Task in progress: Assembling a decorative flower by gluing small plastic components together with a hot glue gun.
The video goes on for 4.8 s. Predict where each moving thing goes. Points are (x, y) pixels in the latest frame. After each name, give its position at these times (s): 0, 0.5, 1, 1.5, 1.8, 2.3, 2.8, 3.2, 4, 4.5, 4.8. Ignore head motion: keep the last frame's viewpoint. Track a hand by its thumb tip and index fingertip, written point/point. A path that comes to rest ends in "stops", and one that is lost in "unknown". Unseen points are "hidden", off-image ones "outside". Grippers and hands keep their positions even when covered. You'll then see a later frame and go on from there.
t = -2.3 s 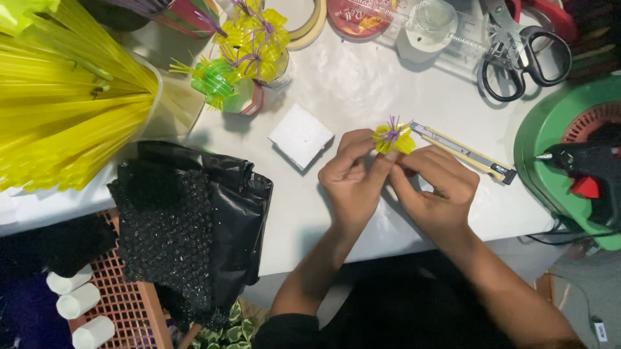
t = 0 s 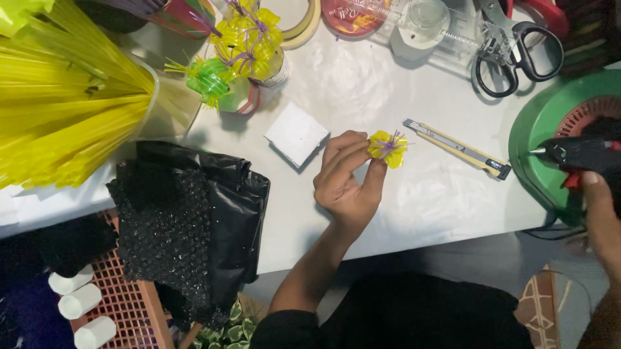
yellow plastic flower with purple center: (388, 148) (387, 144) (393, 153) (398, 157) stops
black hot glue gun: (585, 160) (573, 168) (560, 176) (536, 181) (509, 183) stops
left hand: (381, 154)/(376, 150) (386, 149)/(377, 150) (390, 158)/(381, 160) (395, 164)/(384, 163) (396, 163)/(382, 164) (395, 167)/(380, 169) stops

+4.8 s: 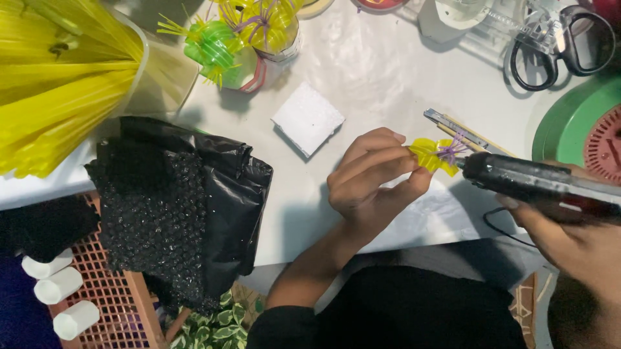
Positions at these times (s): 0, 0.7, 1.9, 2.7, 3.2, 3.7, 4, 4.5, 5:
yellow plastic flower with purple center: (437, 155) (438, 153) (431, 137) (416, 152) (426, 163) (431, 165) stops
black hot glue gun: (541, 185) (552, 185) (574, 154) (538, 184) stops
left hand: (427, 162)/(415, 169) (430, 162)/(414, 163) (418, 147)/(418, 136) (405, 163)/(417, 142) (420, 173)/(428, 159) stops
right hand: (506, 201)/(518, 182) (517, 201)/(523, 198) (530, 164)/(519, 170) (498, 207)/(503, 186) (494, 204)/(498, 191) (495, 201)/(495, 191) (497, 202)/(494, 190) (499, 200)/(496, 188) (496, 201)/(499, 180)

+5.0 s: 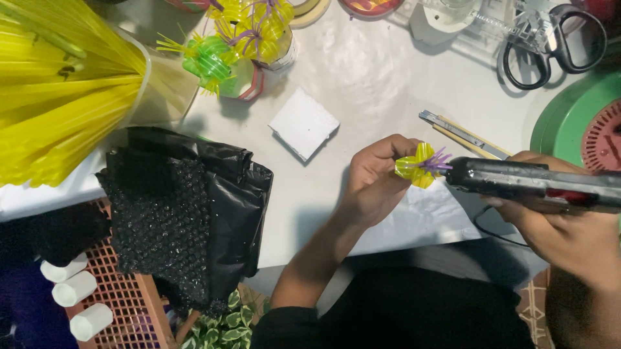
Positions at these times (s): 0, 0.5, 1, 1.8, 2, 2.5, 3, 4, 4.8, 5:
yellow plastic flower with purple center: (421, 166) (421, 165) (421, 165) (420, 166) (420, 165) (415, 159) (424, 155) (415, 150) stops
black hot glue gun: (530, 182) (530, 183) (530, 183) (527, 183) (531, 184) (535, 187) (536, 192) (543, 197) (572, 174) (580, 169)
left hand: (411, 173)/(418, 165) (412, 175)/(417, 166) (412, 173)/(415, 166) (410, 174)/(416, 167) (410, 174)/(417, 165) (409, 172)/(415, 154) (414, 165)/(411, 151) (405, 157)/(406, 148) (407, 158)/(408, 142) (407, 158)/(406, 142)
right hand: (491, 200)/(493, 179) (489, 197)/(497, 180) (492, 198)/(503, 173) (492, 200)/(499, 178) (495, 201)/(507, 172) (496, 199)/(505, 177) (497, 199)/(509, 185) (508, 205)/(515, 190) unknown

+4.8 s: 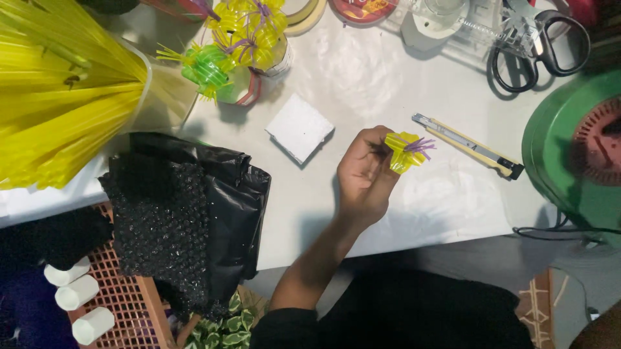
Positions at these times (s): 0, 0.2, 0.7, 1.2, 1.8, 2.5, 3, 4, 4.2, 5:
yellow plastic flower with purple center: (407, 151) (404, 150) (411, 138) (434, 148) (441, 151) (446, 154) (448, 155) (422, 159) (427, 161) (435, 162)
black hot glue gun: (563, 174) (570, 168) (589, 153) (549, 146) (530, 153) (529, 156) (530, 155) (571, 188) (552, 221) (538, 217)
left hand: (399, 158)/(400, 144) (399, 159)/(398, 144) (411, 155)/(411, 131) (436, 160)/(425, 141) (439, 162)/(426, 137) (441, 166)/(429, 135) (442, 164)/(433, 142) (408, 165)/(404, 157) (410, 170)/(403, 156) (414, 169)/(413, 167)

